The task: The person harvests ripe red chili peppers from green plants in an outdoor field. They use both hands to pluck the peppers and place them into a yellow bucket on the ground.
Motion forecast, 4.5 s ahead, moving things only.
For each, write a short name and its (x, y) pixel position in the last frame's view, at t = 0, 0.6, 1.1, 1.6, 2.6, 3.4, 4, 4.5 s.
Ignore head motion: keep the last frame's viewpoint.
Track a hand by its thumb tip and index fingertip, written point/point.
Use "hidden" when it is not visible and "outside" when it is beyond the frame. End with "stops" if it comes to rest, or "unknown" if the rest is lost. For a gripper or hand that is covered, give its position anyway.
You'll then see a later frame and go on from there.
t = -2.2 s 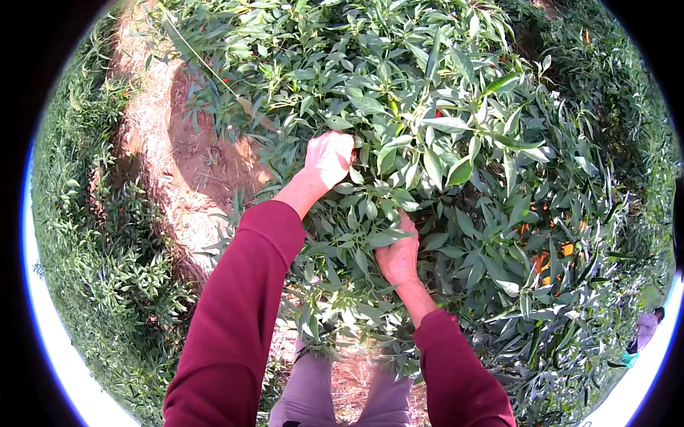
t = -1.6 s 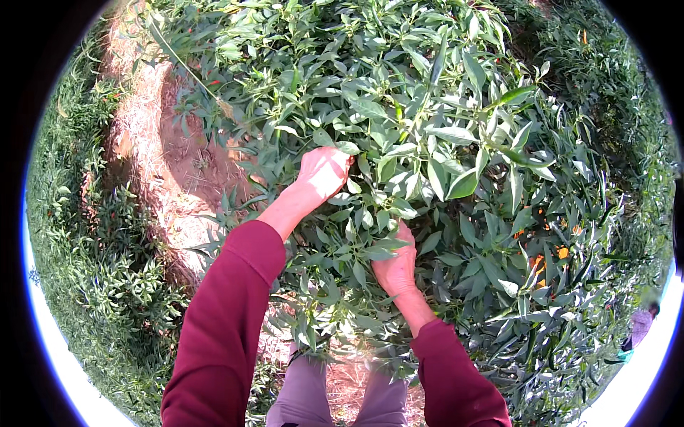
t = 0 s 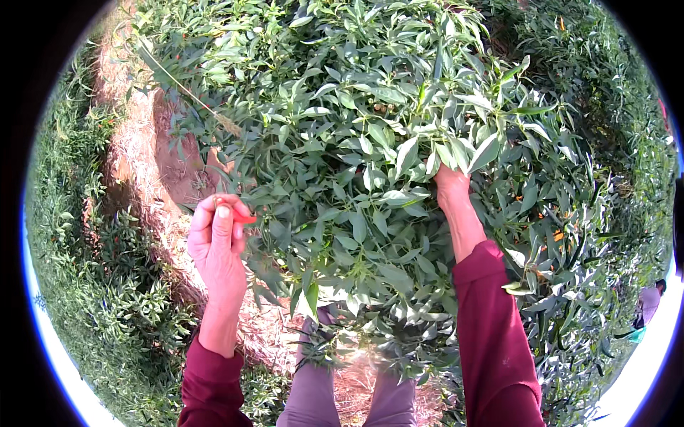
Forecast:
red chili pepper: (244, 219) (286, 338) (324, 345) (317, 357) (347, 382) hidden hidden outside
red chili pepper: hidden hidden (461, 158) (334, 351) (406, 413) hidden hidden hidden
left hand: (227, 198)/(236, 192) (277, 334)/(283, 333) (319, 340)/(326, 335) (308, 327)/(323, 328) (352, 364)/(370, 333) (526, 423)/(517, 415) outside (563, 422)/(559, 418)
right hand: (431, 151)/(437, 146) (431, 156)/(431, 140) (454, 159)/(454, 152) (340, 353)/(338, 349) (414, 397)/(412, 383) (544, 425)/(552, 421) outside (562, 422)/(570, 417)

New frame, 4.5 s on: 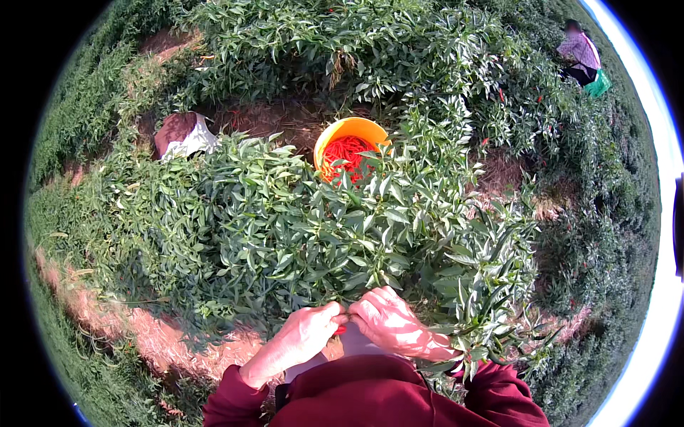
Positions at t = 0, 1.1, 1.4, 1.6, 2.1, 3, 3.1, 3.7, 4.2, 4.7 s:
red chili pepper: (339, 330) (337, 279) (323, 121) hidden hidden hidden hidden hidden hidden hidden
left hand: (343, 320)/(338, 318) (344, 256)/(346, 258) (296, 107)/(296, 112) (266, 165)/(273, 157) (216, 365)/(219, 360) (165, 380)/(166, 375) (154, 373)/(154, 367) (130, 297)/(133, 294) (135, 288)/(136, 286) (120, 290)/(119, 288)
right hand: (361, 318)/(357, 310) (384, 273)/(383, 289) (369, 302)/(370, 303) (364, 319)/(364, 313) (274, 362)/(272, 357) (165, 339)/(165, 340) (160, 322)/(160, 325) (144, 296)/(145, 297) (158, 322)/(159, 323) (162, 321)/(161, 319)

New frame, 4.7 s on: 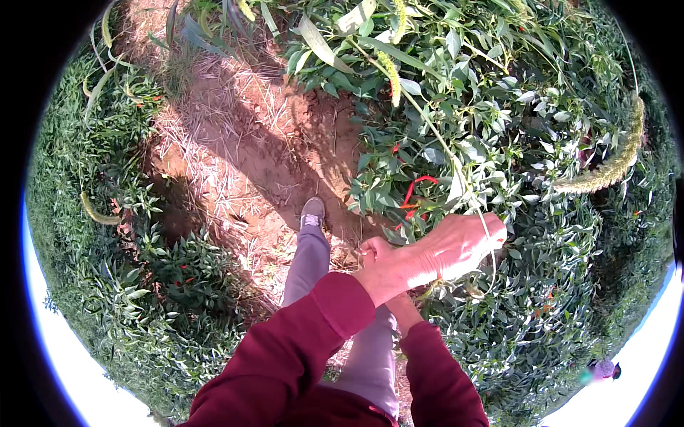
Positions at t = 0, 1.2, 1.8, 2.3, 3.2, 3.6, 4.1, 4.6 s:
bunch of red chili peppers: (421, 184) (441, 189) (445, 189) (447, 189) (452, 187) (442, 191) (402, 194) (403, 195)
left hand: (493, 246)/(495, 239) (431, 188)/(431, 184) (443, 194)/(446, 192) (435, 197)/(435, 197) (447, 187)/(448, 186) (438, 178)/(450, 177) (409, 183)/(403, 189) (410, 177)/(407, 183)
right hand: (367, 256)/(366, 249) (427, 238)/(421, 227) (437, 241)/(438, 233) (418, 225)/(415, 217) (437, 247)/(433, 237) stops

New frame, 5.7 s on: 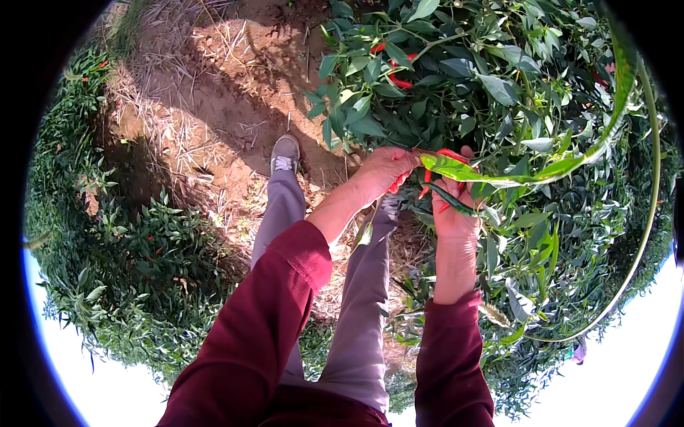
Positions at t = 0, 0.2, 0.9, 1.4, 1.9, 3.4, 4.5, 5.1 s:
bunch of red chili peppers: (399, 180) (402, 181) (413, 181) (408, 174) (354, 189) (348, 72) (336, 57) (345, 50)
bunch of red chili peppers: (449, 158) (449, 167) (475, 188) (477, 179) (392, 187) (406, 116) (380, 87) (391, 59)
left hand: (415, 162)/(418, 165) (422, 166)/(421, 170) (414, 163)/(424, 166) (416, 175)/(426, 171) (355, 164)/(362, 158) (382, 58)/(385, 58) (377, 35)/(387, 39) (380, 21)/(391, 14)
right hand: (475, 169)/(460, 148) (470, 174)/(461, 157) (482, 172)/(468, 158) (475, 176)/(475, 165) (416, 157)/(398, 140) (419, 112)/(412, 104) (399, 73)/(392, 70) (399, 53)/(398, 53)

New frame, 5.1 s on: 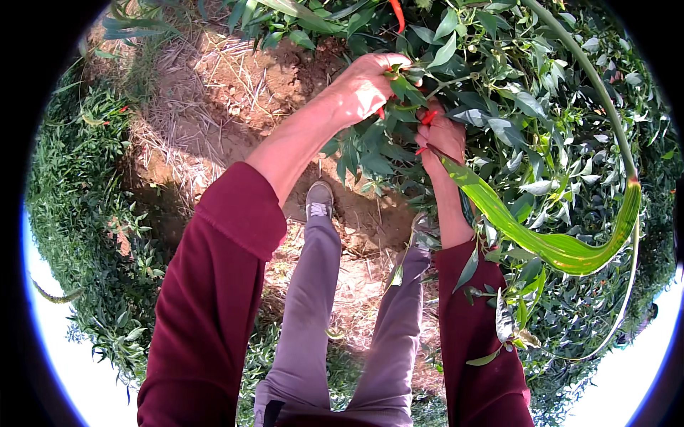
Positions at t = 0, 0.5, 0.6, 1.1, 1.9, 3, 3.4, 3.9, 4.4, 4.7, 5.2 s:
bunch of red chili peppers: (382, 109) (384, 111) (387, 115) (370, 139) (382, 158) (368, 131) (390, 98) (402, 122) (416, 154) (426, 179) outside
bunch of red chili peppers: (427, 120) (442, 127) (433, 126) (422, 136) (443, 140) (419, 192) (383, 274) (411, 221) (432, 250) (477, 356) outside
left hand: (412, 78)/(421, 70) (417, 91)/(426, 90) (412, 93)/(415, 94) (378, 114)/(375, 120) (418, 120)/(426, 122) (337, 100)/(331, 88) (386, 91)/(385, 76) (418, 123)/(408, 120) (419, 89)/(411, 84) (435, 126)/(432, 122) outside/(557, 412)
right hand: (429, 104)/(427, 103) (452, 107)/(441, 112) (446, 113)/(441, 115) (435, 124)/(433, 128) (456, 121)/(450, 124) (419, 176)/(413, 163) (374, 256)/(367, 252) (400, 199)/(406, 193) (445, 224)/(433, 207) (497, 325)/(486, 302) (539, 417)/(531, 407)

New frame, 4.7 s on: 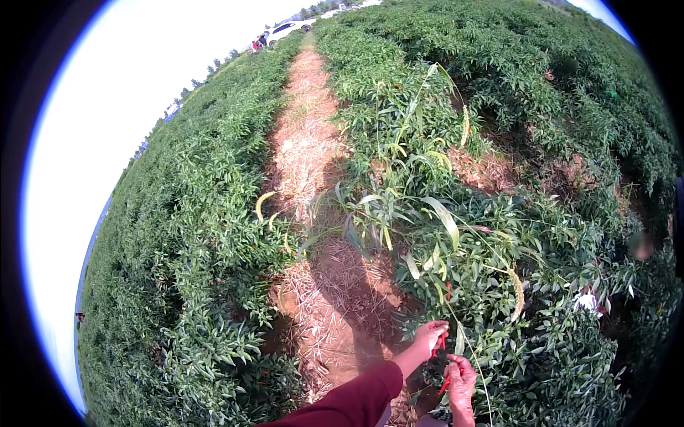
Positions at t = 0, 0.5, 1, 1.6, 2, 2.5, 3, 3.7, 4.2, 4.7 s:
bunch of red chili peppers: (439, 342) (441, 399) outside outside outside hidden hidden hidden hidden hidden
bunch of red chili peppers: (447, 382) (456, 422) outside outside outside hidden hidden hidden hidden hidden
foxtail grass stalk: (518, 294) (518, 294) (518, 294) (518, 294) (518, 294) hidden hidden (497, 305) (494, 352) (502, 370)
left hand: (443, 326)/(444, 326) (464, 375)/(471, 379) (506, 414)/(510, 415) outside/(571, 420) outside unknown
right hand: (450, 364)/(447, 358) (477, 405)/(470, 397) outside outside outside unknown

